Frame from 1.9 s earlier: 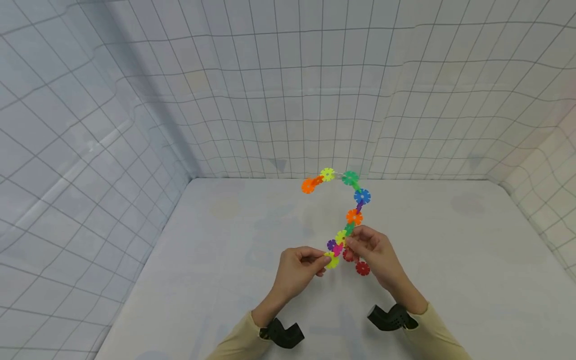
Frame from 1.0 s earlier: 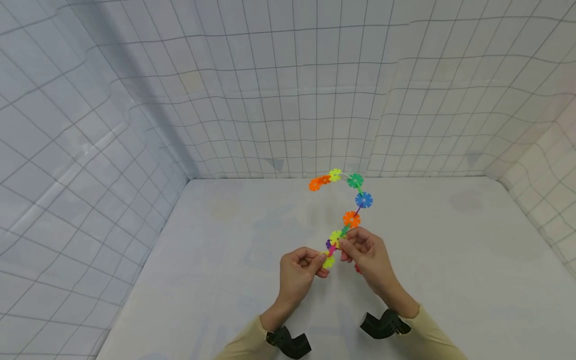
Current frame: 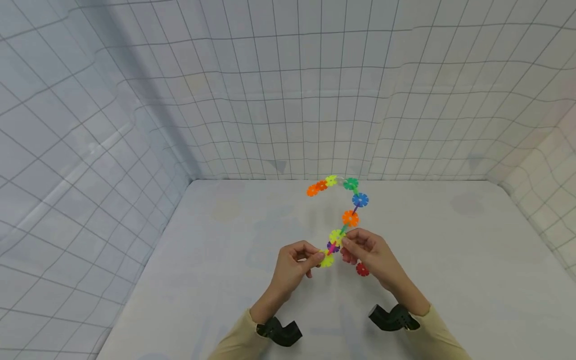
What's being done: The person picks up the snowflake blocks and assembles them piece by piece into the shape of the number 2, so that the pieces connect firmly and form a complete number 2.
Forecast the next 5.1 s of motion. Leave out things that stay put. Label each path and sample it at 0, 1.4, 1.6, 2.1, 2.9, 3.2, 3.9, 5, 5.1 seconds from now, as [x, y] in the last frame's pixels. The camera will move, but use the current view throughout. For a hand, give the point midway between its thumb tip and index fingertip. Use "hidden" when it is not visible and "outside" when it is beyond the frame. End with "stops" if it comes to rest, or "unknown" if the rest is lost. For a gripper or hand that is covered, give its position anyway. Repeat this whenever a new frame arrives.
curved chain of multicolored snowflake blocks: [350, 218] [328, 203] [328, 203] [334, 208] [342, 215] [342, 216] [342, 215] [333, 207] [332, 208]
red snowflake block: [363, 269] [359, 270] [354, 267] [340, 248] [326, 253] [326, 252] [323, 250] [318, 244] [317, 243]
left hand: [314, 256] [299, 243] [298, 243] [300, 247] [304, 252] [303, 252] [304, 250] [296, 244] [295, 243]
right hand: [334, 243] [351, 270] [346, 264] [329, 249] [322, 254] [321, 256] [320, 254] [364, 255] [366, 254]

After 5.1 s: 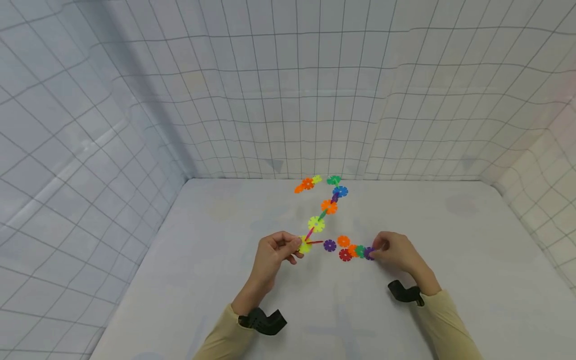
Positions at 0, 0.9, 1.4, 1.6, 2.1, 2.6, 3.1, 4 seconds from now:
curved chain of multicolored snowflake blocks: [329, 207] [333, 209] [336, 213] [337, 214] [338, 216] [338, 215] [331, 207] [328, 206]
purple snowflake block: [369, 253] [333, 248] [331, 248] [331, 249] [330, 251] [329, 250] [327, 244] [326, 243]
right hand: [362, 253] [331, 245] [327, 246] [326, 247] [326, 251] [325, 251] [348, 237] [353, 248]

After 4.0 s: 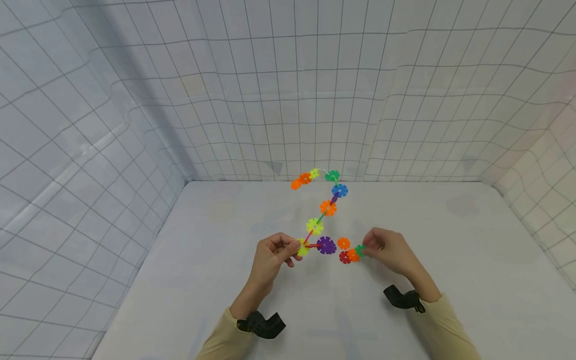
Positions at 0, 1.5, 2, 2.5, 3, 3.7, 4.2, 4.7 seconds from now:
curved chain of multicolored snowflake blocks: [328, 208] [336, 216] [336, 216] [331, 217] [320, 227] [321, 236] [320, 239] [319, 241]
red snowflake block: [312, 246] [316, 252] [315, 252] [313, 252] [305, 257] [307, 260] stops
purple snowflake block: [327, 245] [330, 251] [329, 252] [326, 251] [316, 257] stops
green snowflake block: [360, 250] [344, 253] [344, 254] [340, 253] [327, 259] [326, 259] stops
left hand: [290, 245] [295, 250] [295, 250] [293, 250] [286, 257] [294, 260] [302, 270] [311, 265]
right hand: [354, 250] [342, 259] [342, 261] [336, 260] [324, 264] [324, 262] [324, 262] [320, 265]

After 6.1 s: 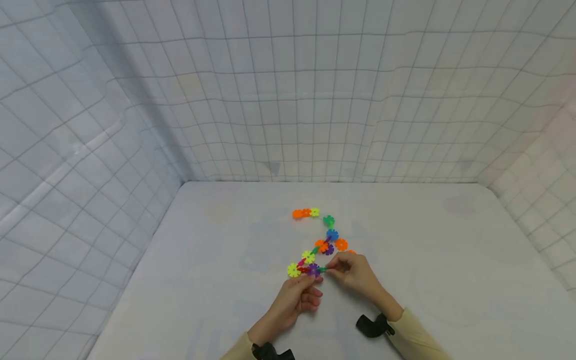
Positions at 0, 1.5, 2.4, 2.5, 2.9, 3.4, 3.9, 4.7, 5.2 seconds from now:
orange snowflake block: [352, 252] [341, 266] [326, 275] stops
red snowflake block: [342, 255] [342, 255] [342, 255] [342, 255] [342, 255] [342, 255] [343, 256] [344, 258] [341, 269]
left hand: [311, 278] [304, 269] stops
right hand: [319, 270] [333, 264] [319, 270] [318, 270] [316, 270] [315, 271] [318, 267] [338, 259] [335, 267]

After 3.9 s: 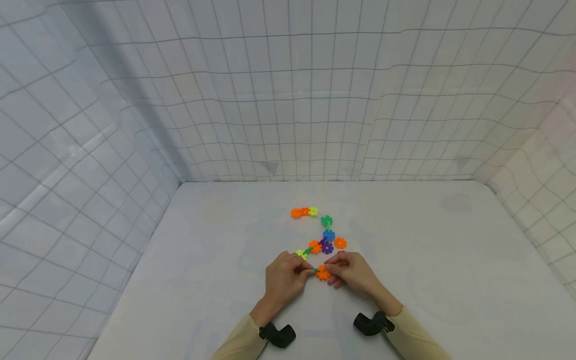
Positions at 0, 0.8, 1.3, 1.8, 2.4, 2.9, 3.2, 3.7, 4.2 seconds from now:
red snowflake block: [342, 255] [343, 257] [341, 268] [337, 268] stops
orange snowflake block: [340, 243] [340, 243] [340, 243] [340, 243] [340, 243] [340, 243] [340, 243] [340, 242] [350, 257]
right hand: [317, 266] [337, 258] [334, 266] [329, 272] [325, 275] [327, 273] [339, 252] [331, 245] [341, 255]

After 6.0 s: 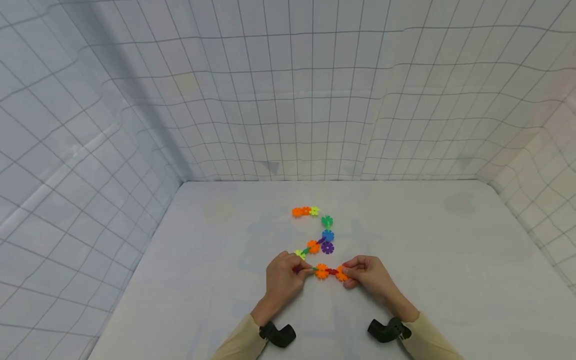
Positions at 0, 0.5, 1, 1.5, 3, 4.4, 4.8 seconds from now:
purple snowflake block: [328, 248] [328, 248] [328, 248] [328, 247] [331, 243] [355, 271] [353, 271]
left hand: [303, 268] [303, 268] [304, 269] [304, 269] [303, 269] [325, 271] [325, 271]
right hand: [334, 269] [333, 269] [333, 254] [326, 250] [323, 249] [349, 274] [347, 276]

